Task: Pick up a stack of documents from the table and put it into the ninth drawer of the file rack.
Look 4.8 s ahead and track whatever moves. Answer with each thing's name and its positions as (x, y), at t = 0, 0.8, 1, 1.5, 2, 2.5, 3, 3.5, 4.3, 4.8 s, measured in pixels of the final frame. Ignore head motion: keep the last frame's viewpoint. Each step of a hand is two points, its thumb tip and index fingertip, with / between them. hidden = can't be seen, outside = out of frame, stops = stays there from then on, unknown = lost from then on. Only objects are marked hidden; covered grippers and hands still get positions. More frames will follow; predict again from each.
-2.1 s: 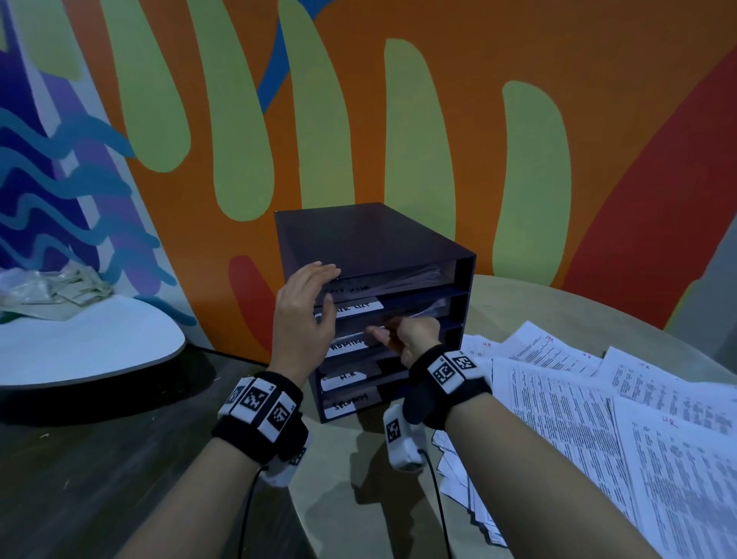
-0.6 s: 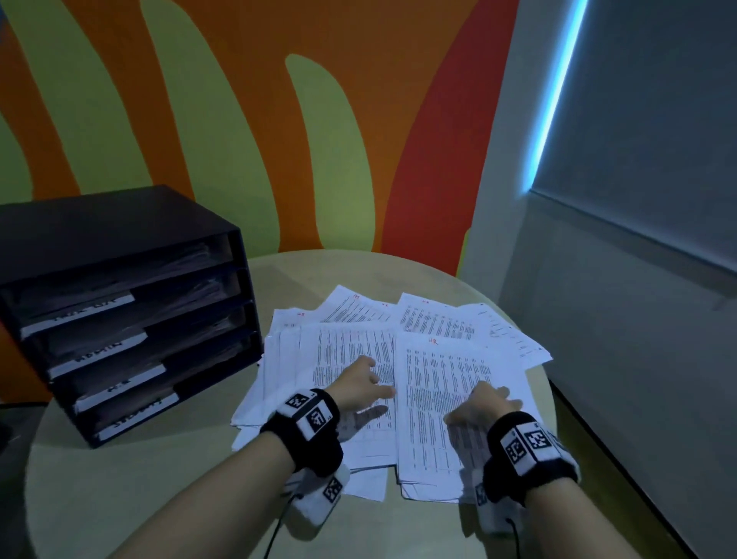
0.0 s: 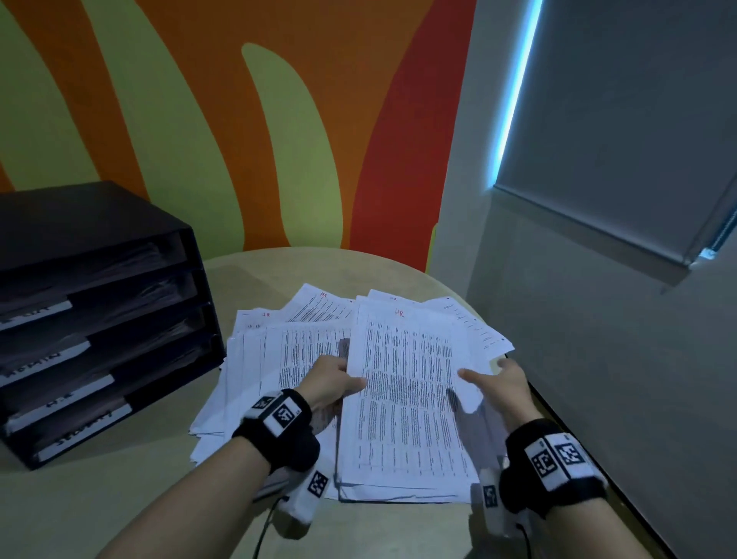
stack of printed documents: (409, 398) (401, 413) (396, 413) (350, 415) (345, 336) (431, 370) (439, 419) (513, 348) (502, 356) (523, 322)
left hand: (363, 385)/(354, 386) (298, 362)/(307, 367) (297, 364)/(307, 367) (324, 352)/(322, 343) (322, 300)/(323, 289) (293, 384)/(259, 359) (318, 379)/(291, 341) (384, 323)/(354, 304) (372, 291)/(376, 294) (313, 209)/(316, 205)
right hand: (460, 371)/(497, 362) (495, 383)/(490, 382) (481, 377)/(487, 384) (407, 366)/(423, 358) (404, 311)/(407, 292) (484, 373)/(482, 362) (502, 419)/(498, 410) (555, 372)/(551, 362) (540, 377)/(534, 369) (558, 343)/(556, 342)

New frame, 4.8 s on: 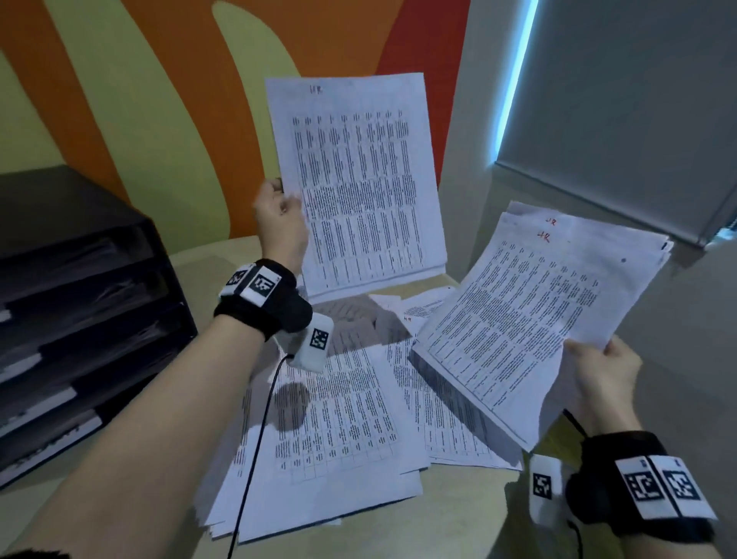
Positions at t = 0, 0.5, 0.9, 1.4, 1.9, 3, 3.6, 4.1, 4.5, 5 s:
stack of printed documents: (536, 323) (388, 334) (362, 289) (305, 313) (323, 385) (340, 330) (284, 254) (288, 338) (258, 335) (247, 314)
left hand: (294, 194)/(296, 190) (319, 305)/(316, 302) (304, 281)/(297, 264) (256, 306)/(262, 306) (270, 384)/(256, 378) (278, 318)/(292, 319) (214, 260)/(215, 260) (227, 347)/(225, 356) (198, 289)/(200, 297) (138, 314)/(134, 290)
right hand: (572, 343)/(570, 340) (450, 343)/(438, 336) (427, 292)/(423, 263) (424, 348)/(444, 333) (441, 398)/(500, 376) (407, 335)/(399, 337) (359, 265)/(368, 253) (345, 321)/(380, 276) (343, 280)/(338, 296) (343, 298)/(334, 301)

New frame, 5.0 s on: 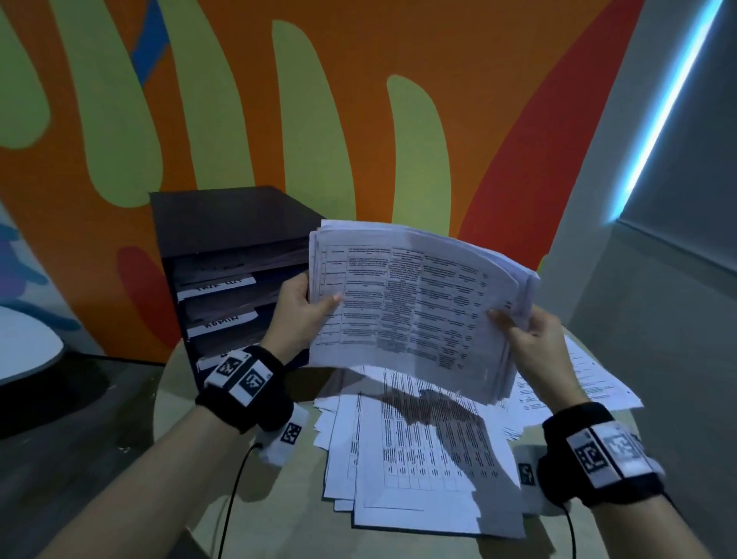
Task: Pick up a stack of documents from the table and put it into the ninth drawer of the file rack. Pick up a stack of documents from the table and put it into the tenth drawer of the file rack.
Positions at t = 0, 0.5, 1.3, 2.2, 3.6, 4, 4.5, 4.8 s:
stack of printed documents: (417, 309) (402, 350) (408, 349) (310, 350) (294, 322) hidden hidden hidden
left hand: (342, 294)/(343, 276) (341, 353)/(345, 339) (276, 280)/(266, 239) (197, 259)/(204, 243) (205, 267)/(207, 245) (297, 299)/(292, 275) (384, 383)/(367, 366) (398, 390)/(383, 397)
right hand: (494, 311)/(487, 312) (468, 369)/(462, 364) (470, 359)/(469, 359) (329, 379)/(338, 369) (266, 333)/(271, 336) (415, 352)/(416, 352) (484, 413)/(502, 409) (494, 425)/(512, 417)

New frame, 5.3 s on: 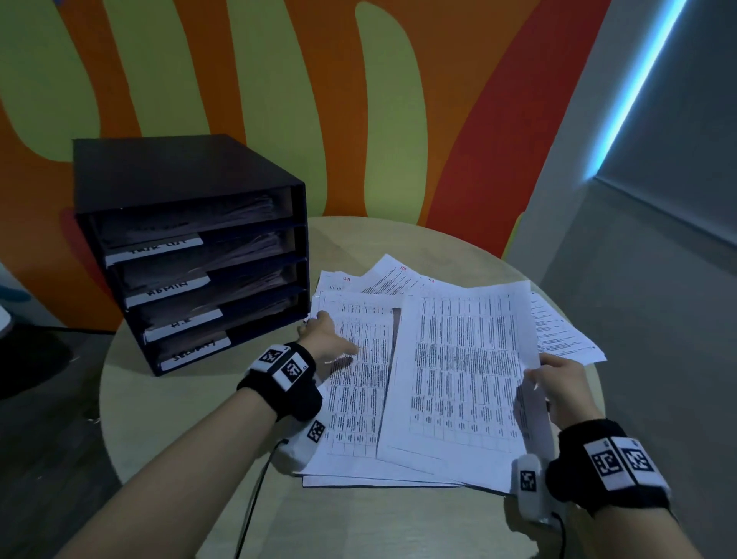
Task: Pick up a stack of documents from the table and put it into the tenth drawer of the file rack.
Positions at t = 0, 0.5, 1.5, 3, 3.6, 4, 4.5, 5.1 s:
stack of printed documents: (461, 383) (456, 384) (426, 271) (480, 408) (474, 407) (484, 405) (461, 390) (507, 390)
left hand: (355, 348)/(319, 316) (340, 324)/(326, 321) (389, 267)/(386, 255) (369, 379)/(336, 342) (375, 370)/(352, 355) (323, 253)/(332, 242) (384, 306)/(383, 303) (367, 352)/(337, 315)
right hand: (535, 384)/(520, 371) (518, 379)/(521, 380) (466, 288)/(469, 271) (534, 420)/(528, 399) (526, 412)/(519, 392) (545, 417)/(530, 391) (528, 389)/(510, 373) (556, 395)/(553, 372)

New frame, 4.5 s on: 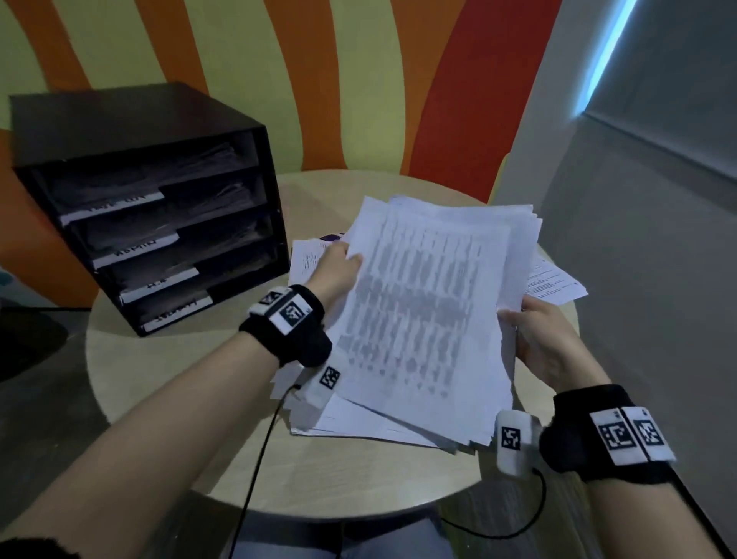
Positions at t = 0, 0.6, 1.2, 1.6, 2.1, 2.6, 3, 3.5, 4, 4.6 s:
stack of printed documents: (426, 317) (479, 320) (474, 320) (468, 325) (477, 324) (431, 302) (443, 313) (499, 310) (487, 314) (481, 317)
left hand: (360, 252)/(360, 251) (347, 299)/(316, 267) (350, 309)/(325, 269) (350, 297)/(335, 287) (257, 158)/(264, 148) (363, 234)/(361, 230) (377, 241)/(383, 244) (345, 306)/(326, 285) (338, 287)/(315, 284) (329, 302)/(325, 288)
right hand: (501, 320)/(485, 307) (529, 325)/(527, 303) (525, 322)/(527, 301) (521, 325)/(520, 305) (531, 329)/(525, 310) (512, 297)/(496, 287) (497, 321)/(493, 305) (542, 320)/(545, 302) (535, 322)/(536, 302) (530, 320)/(531, 301)

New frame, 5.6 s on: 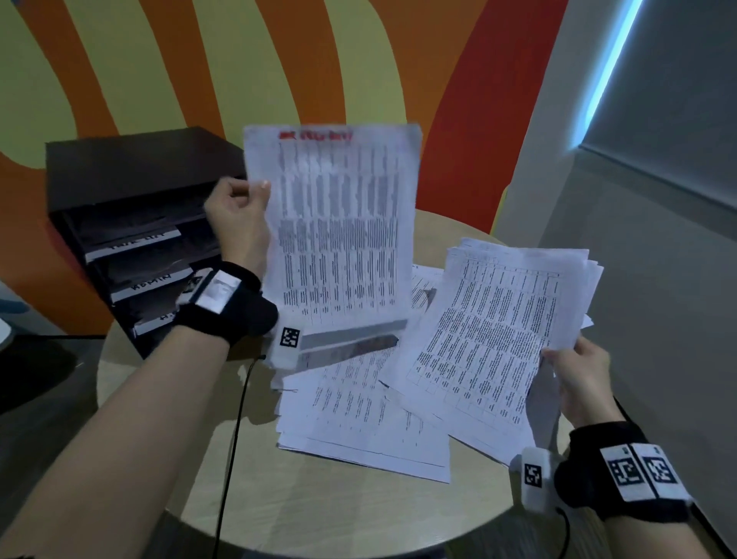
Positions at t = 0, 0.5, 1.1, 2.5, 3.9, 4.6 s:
stack of printed documents: (493, 340) (442, 321) (499, 228) (488, 357) (404, 280) (361, 292)
left hand: (265, 181)/(259, 195) (365, 242)/(370, 246) (395, 199)/(395, 173) (298, 240)/(302, 244) (350, 242)/(347, 223) (311, 227)/(285, 171)
right hand: (546, 352)/(543, 335) (516, 316)/(505, 302) (555, 269)/(575, 226) (544, 364)/(540, 347) (450, 278)/(471, 247) (433, 241)/(438, 257)

